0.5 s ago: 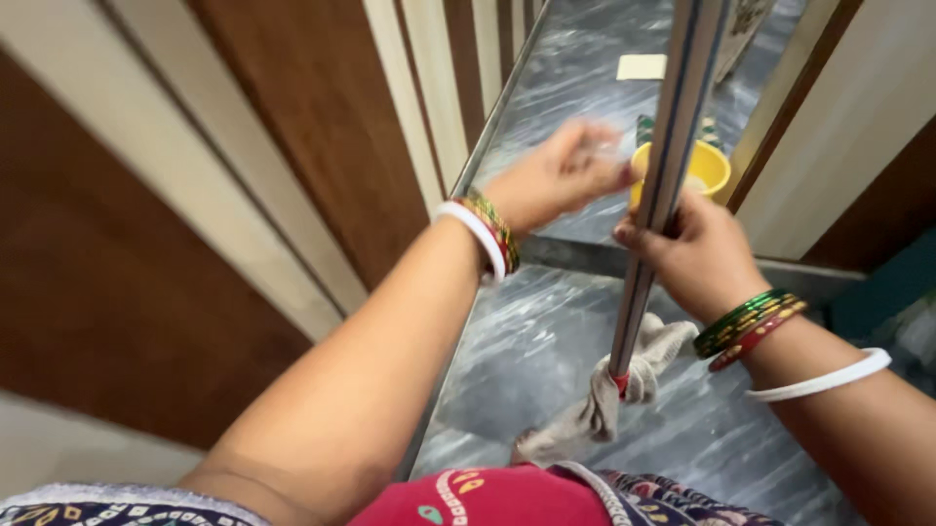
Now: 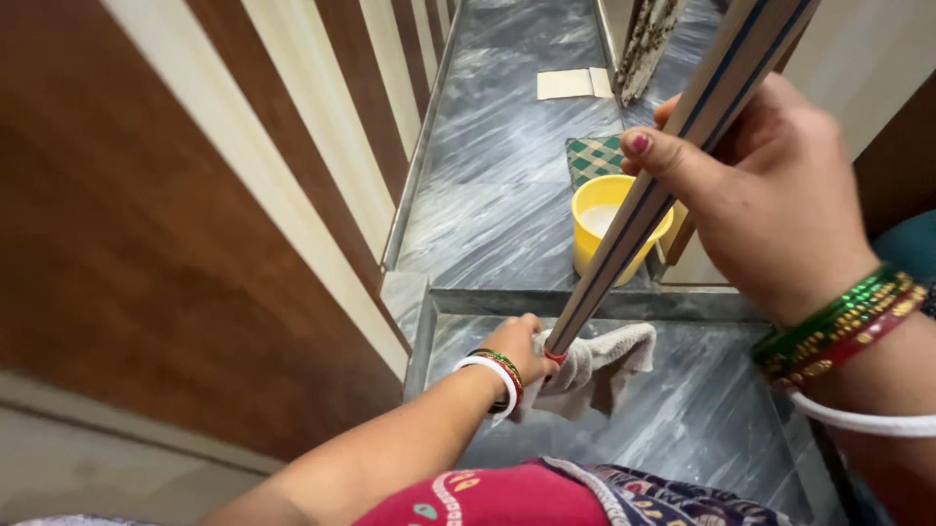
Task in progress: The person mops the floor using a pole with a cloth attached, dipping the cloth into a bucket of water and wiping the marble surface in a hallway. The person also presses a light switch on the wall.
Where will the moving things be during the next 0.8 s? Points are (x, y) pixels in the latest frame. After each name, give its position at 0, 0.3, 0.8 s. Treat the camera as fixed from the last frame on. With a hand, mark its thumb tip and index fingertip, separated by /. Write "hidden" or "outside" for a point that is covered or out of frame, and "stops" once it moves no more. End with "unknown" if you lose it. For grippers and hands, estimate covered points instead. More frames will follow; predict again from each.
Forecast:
striped mop pole with red head: (658, 187) (657, 120) (733, 104)
grey mop cloth: (589, 370) (585, 341) (611, 254)
left hand: (557, 377)/(538, 334) (549, 324)/(540, 311) (581, 209)/(581, 210)
right hand: (645, 142)/(666, 116) (643, 81)/(656, 65) (690, 132)/(699, 125)

